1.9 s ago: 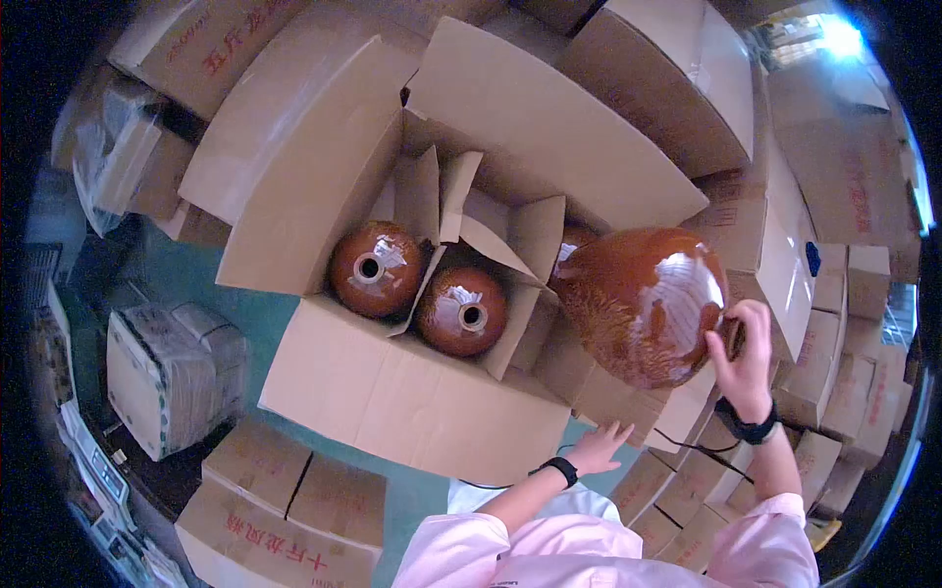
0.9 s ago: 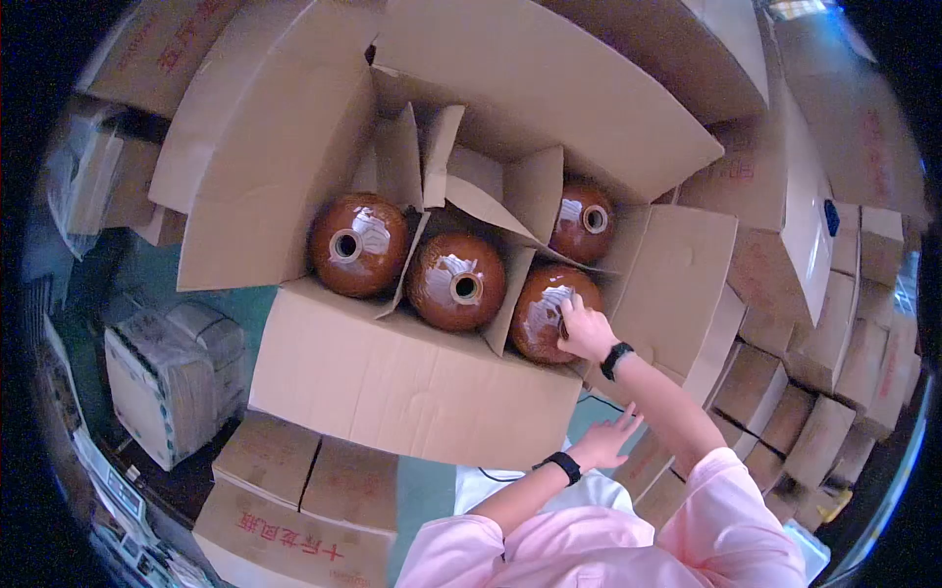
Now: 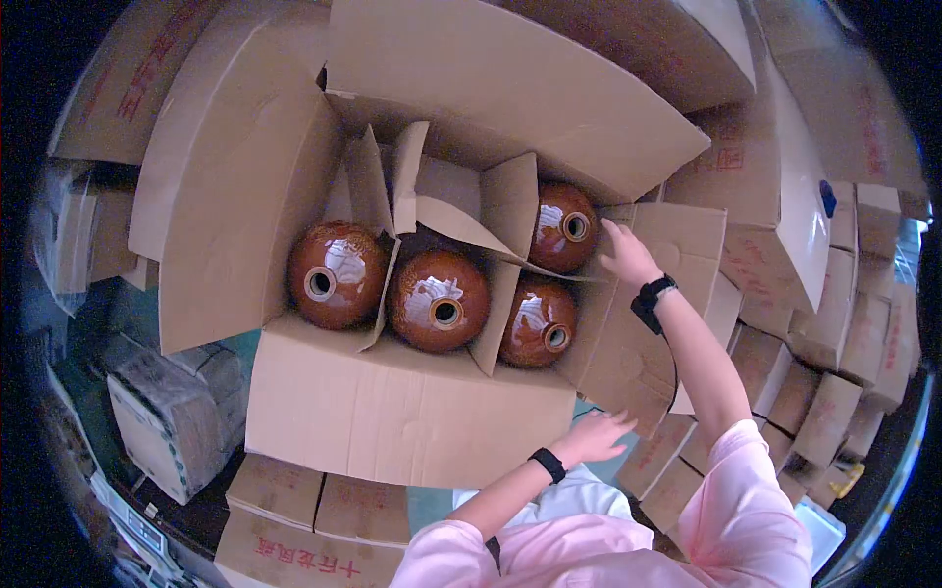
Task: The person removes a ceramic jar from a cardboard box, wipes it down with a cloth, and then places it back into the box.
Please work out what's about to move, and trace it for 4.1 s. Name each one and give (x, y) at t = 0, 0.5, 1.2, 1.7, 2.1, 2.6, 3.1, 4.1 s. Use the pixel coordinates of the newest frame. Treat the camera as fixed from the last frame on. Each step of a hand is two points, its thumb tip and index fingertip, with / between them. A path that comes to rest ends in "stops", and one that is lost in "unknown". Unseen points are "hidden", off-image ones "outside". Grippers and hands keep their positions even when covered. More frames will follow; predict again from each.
brown glazed ceramic jar: (561, 226) (560, 222) (579, 230) (825, 409) hidden outside outside (849, 472)
open cardboard box with dividers: (439, 247) (440, 250) (441, 249) (435, 239) (439, 271) (466, 264) stops
left hand: (619, 448)/(632, 420) (627, 427)/(619, 415) (640, 428)/(625, 411) (616, 420)/(611, 414) (635, 473)/(632, 468) (752, 578)/(787, 551) (767, 544)/(785, 532) (836, 435)/(845, 427)
right hand: (601, 258)/(605, 219) (568, 243)/(569, 206) (581, 242)/(586, 210) (778, 306)/(794, 247) unknown

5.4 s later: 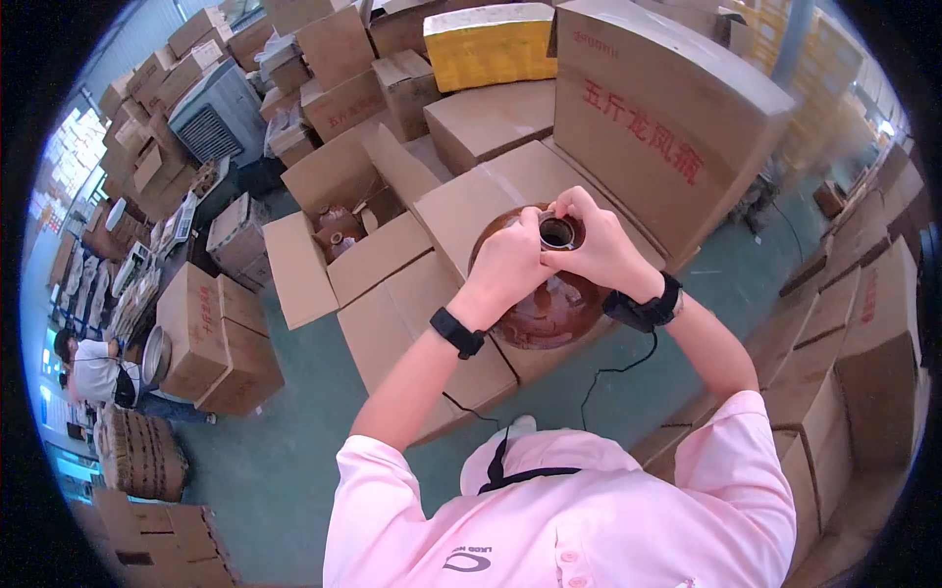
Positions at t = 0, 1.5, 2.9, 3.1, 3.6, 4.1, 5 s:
brown glazed ceramic jar: (539, 279) (555, 238) (542, 243) (547, 241) (553, 237) (546, 243) (552, 237)
blue cloth: hidden (602, 232) (553, 219) (568, 230) (562, 257) (590, 258) (559, 218)
left hand: (554, 251)/(536, 218) (549, 250)/(504, 220) (545, 253)/(504, 221) (539, 253)/(504, 221) stops
right hand: (543, 256)/(563, 213) (609, 231)/(601, 216) (560, 226)/(557, 192) (576, 234)/(576, 200) (565, 279)/(564, 248) (597, 244)/(590, 234) (565, 226)/(555, 196)

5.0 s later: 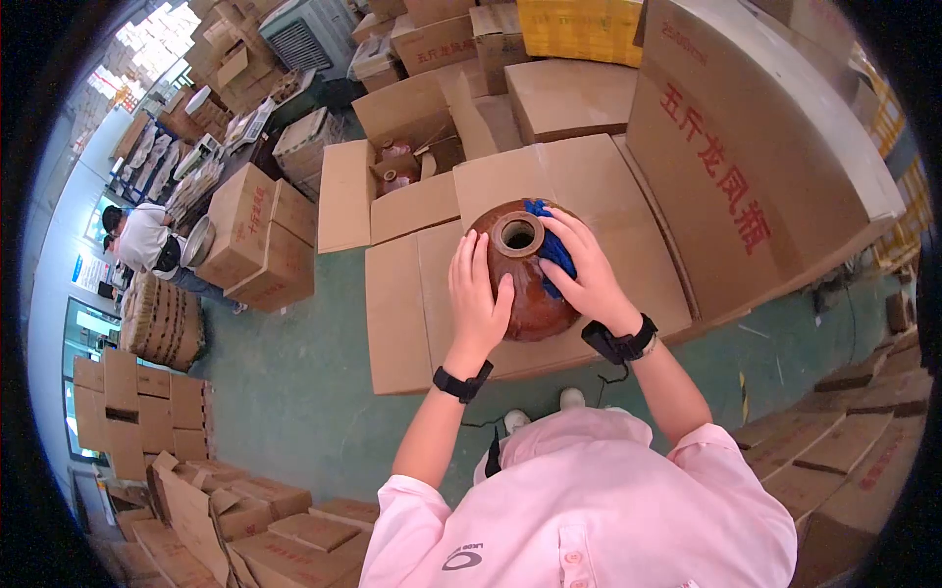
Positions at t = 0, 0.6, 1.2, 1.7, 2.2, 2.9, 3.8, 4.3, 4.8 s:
blue cloth: (552, 247) (583, 227) (592, 305) (553, 241) (602, 250) (577, 216) (582, 257) (560, 250) (593, 312)
right hand: (546, 262)/(544, 224) (583, 227)/(583, 213) (595, 264)/(582, 256) (549, 251)/(537, 216) (589, 230)/(570, 228) (573, 225)/(564, 197) (576, 269)/(582, 234) (564, 262)/(563, 222) (591, 274)/(570, 272)

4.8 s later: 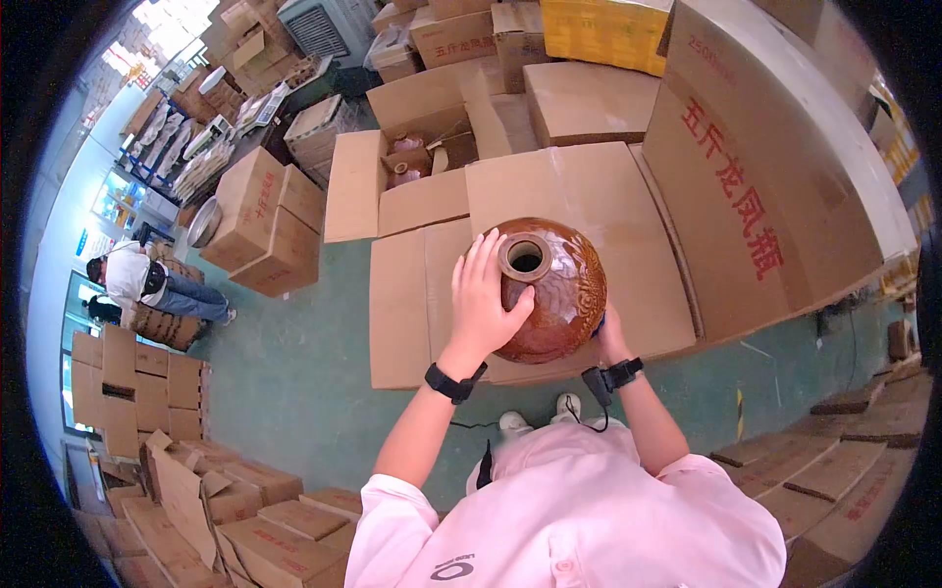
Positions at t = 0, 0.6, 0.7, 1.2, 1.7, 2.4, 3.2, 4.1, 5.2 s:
blue cloth: (599, 325) (596, 259) (571, 264) (575, 247) (572, 256) (568, 269) (601, 262) (567, 281) (597, 264)
right hand: (600, 287)/(579, 283) (597, 253)/(585, 231) (569, 273)/(558, 236) (577, 248)/(560, 224) (590, 287)/(568, 288) (559, 277)/(547, 238) (585, 244)/(575, 233) (558, 292)/(557, 247) (594, 260)/(586, 232)

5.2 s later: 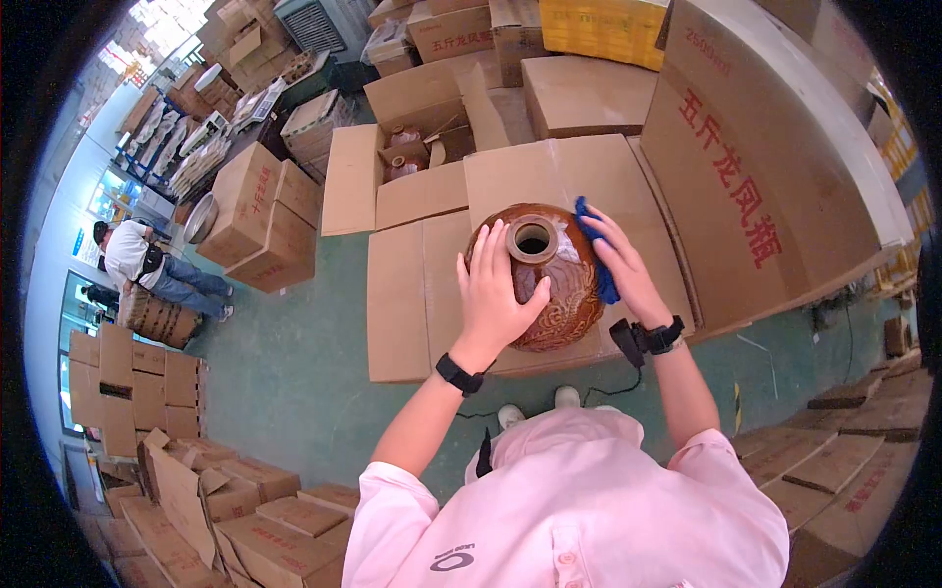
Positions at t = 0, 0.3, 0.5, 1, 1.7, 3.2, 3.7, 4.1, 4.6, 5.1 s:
brown glazed ceramic jar: (536, 278) (536, 279) (539, 279) (540, 276) (521, 285) (523, 282) (512, 286) (516, 285) stops
blue cloth: (598, 250) (576, 251) (581, 230) (589, 252) (598, 281) (583, 330) (551, 254) (574, 232) (588, 255) (600, 275)
right hand: (594, 246)/(586, 219) (562, 255)/(544, 218) (576, 223)/(555, 205) (588, 259)/(562, 263) (588, 279)/(594, 249) (587, 286)/(565, 282) (545, 269)/(526, 231) (562, 214)/(538, 215) (570, 258)/(544, 259) (583, 233)/(563, 226)

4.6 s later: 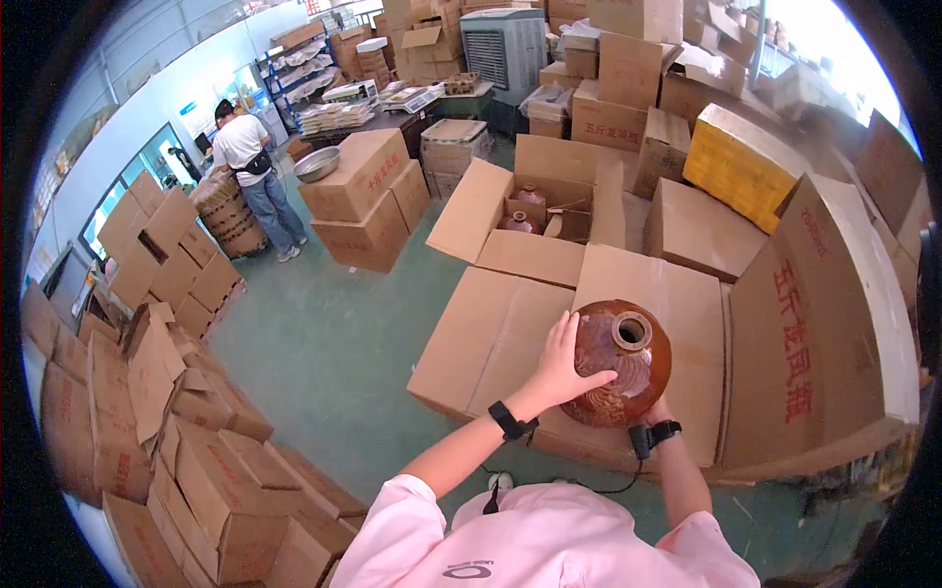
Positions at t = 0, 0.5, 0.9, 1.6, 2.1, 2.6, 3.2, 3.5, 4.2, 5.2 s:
blue cloth: (669, 363) (669, 383) (657, 411) (630, 329) (663, 351) (658, 358) (674, 384) (630, 426) (631, 427) (649, 342)
left hand: (609, 378)/(569, 311) (603, 377)/(555, 327) (605, 354)/(593, 310) (620, 370)/(620, 317) (617, 364)/(617, 313) unknown
right hand: (648, 362)/(627, 354) (672, 345)/(658, 333) (676, 376)/(670, 359) (627, 353)/(626, 315) (640, 366)/(667, 329) (642, 368)/(661, 335) (682, 366)/(672, 353) (652, 394)/(633, 386) (652, 393)/(633, 385) (650, 355)/(653, 321)

